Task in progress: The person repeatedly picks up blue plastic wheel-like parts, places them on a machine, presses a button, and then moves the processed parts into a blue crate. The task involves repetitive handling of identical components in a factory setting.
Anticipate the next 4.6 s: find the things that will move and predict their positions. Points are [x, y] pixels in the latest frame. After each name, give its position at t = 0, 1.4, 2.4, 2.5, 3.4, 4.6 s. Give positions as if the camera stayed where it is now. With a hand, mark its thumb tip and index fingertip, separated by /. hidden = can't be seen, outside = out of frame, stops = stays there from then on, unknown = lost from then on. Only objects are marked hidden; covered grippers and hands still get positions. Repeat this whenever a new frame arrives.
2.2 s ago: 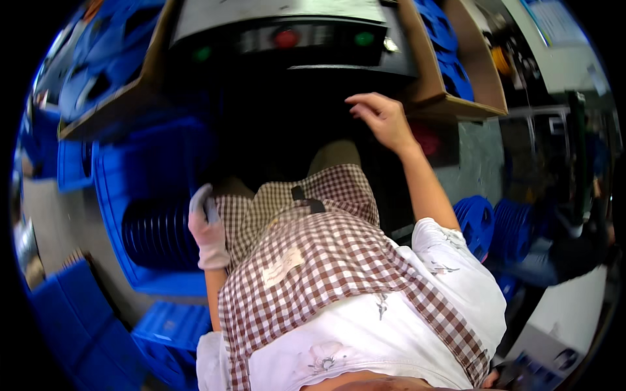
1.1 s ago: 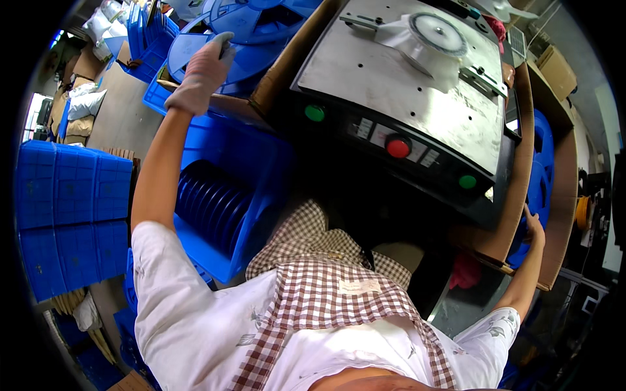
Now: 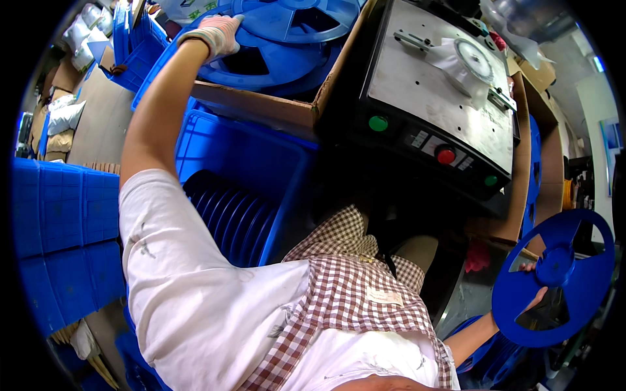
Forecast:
blue plastic reel half with hub: [289, 15] [402, 225] [451, 149] [460, 105] [456, 67] [456, 67]
flat blue plastic reel disc: [555, 274] [452, 272] [473, 145] [478, 100] [466, 57] [466, 57]
left hand: [230, 41]/[237, 16] [426, 255]/[437, 193] [411, 101]/[421, 99] [401, 61]/[413, 58] [350, 76]/[346, 47] [411, 94]/[431, 70]
right hand: [545, 287]/[541, 264] [458, 258]/[470, 206] [491, 166]/[503, 119] [498, 113]/[504, 80] [519, 121]/[533, 102] [370, 241]/[371, 234]

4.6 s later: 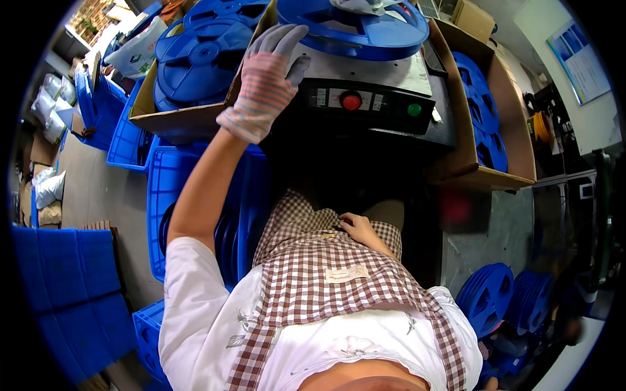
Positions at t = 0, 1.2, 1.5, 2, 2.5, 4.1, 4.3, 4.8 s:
blue plastic reel half with hub: [352, 27] [242, 148] [223, 268] [249, 214] [244, 219] [218, 252] stops
flat blue plastic reel disc: [354, 14] [228, 112] [225, 241] [237, 190] [232, 195] [215, 245] stops
left hand: [301, 59]/[305, 32] [125, 176]/[124, 141] [165, 266]/[158, 253] [249, 268]/[246, 259] [257, 260]/[248, 252] [234, 257]/[217, 252] [250, 237]/[230, 230] [223, 271]/[218, 266]
right hand: [342, 222]/[343, 215] [391, 164]/[404, 129] [299, 215]/[257, 186] [262, 171]/[248, 167] [256, 174]/[245, 168] [237, 241]/[221, 237] [284, 177]/[275, 164] [347, 188]/[341, 178]

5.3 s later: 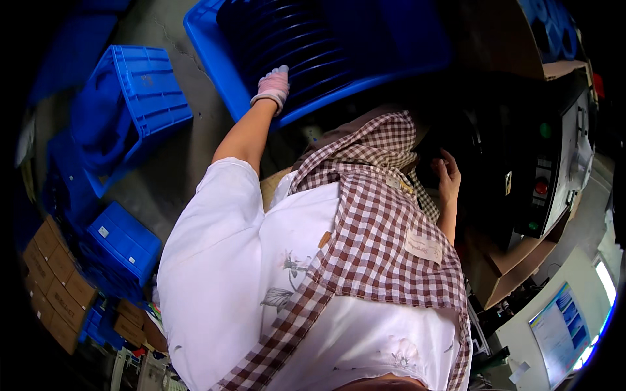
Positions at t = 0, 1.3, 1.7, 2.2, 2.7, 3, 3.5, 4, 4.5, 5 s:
blue plastic reel half with hub: hidden outside outside outside hidden [542, 61] [530, 128] [524, 143] [518, 127] [564, 135]
flat blue plastic reel disc: hidden [505, 234] [506, 247] [512, 250] [515, 251] [531, 272] [502, 165] [514, 194] [517, 171] [572, 135]
left hand: [286, 82]/[285, 70] [397, 17]/[403, 15] [487, 1]/[499, 5] outside unknown
right hand: [439, 160]/[441, 151] [517, 215]/[524, 216] [509, 251]/[491, 263] [499, 239]/[492, 248] [524, 257]/[520, 263] [542, 258]/[555, 254] [551, 215]/[566, 197] [548, 207]/[563, 192] [547, 218]/[564, 198] [589, 165]/[595, 163]

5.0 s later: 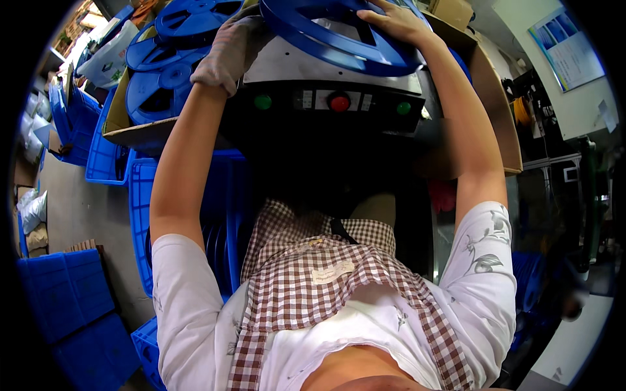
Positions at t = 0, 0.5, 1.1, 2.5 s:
blue plastic reel half with hub: [338, 35] [341, 31] [317, 30] [317, 30]
flat blue plastic reel disc: [344, 20] [346, 18] [318, 16] [318, 16]
flat blue plastic reel disc: [456, 101] [456, 101] [456, 101] [514, 110]
left hand: [271, 24]/[279, 1] [261, 41]/[270, 23] [245, 107]/[226, 84] [233, 85]/[221, 61]
right hand: [359, 16]/outside [358, 16]/outside [403, 113]/[424, 84] [531, 138]/[509, 116]

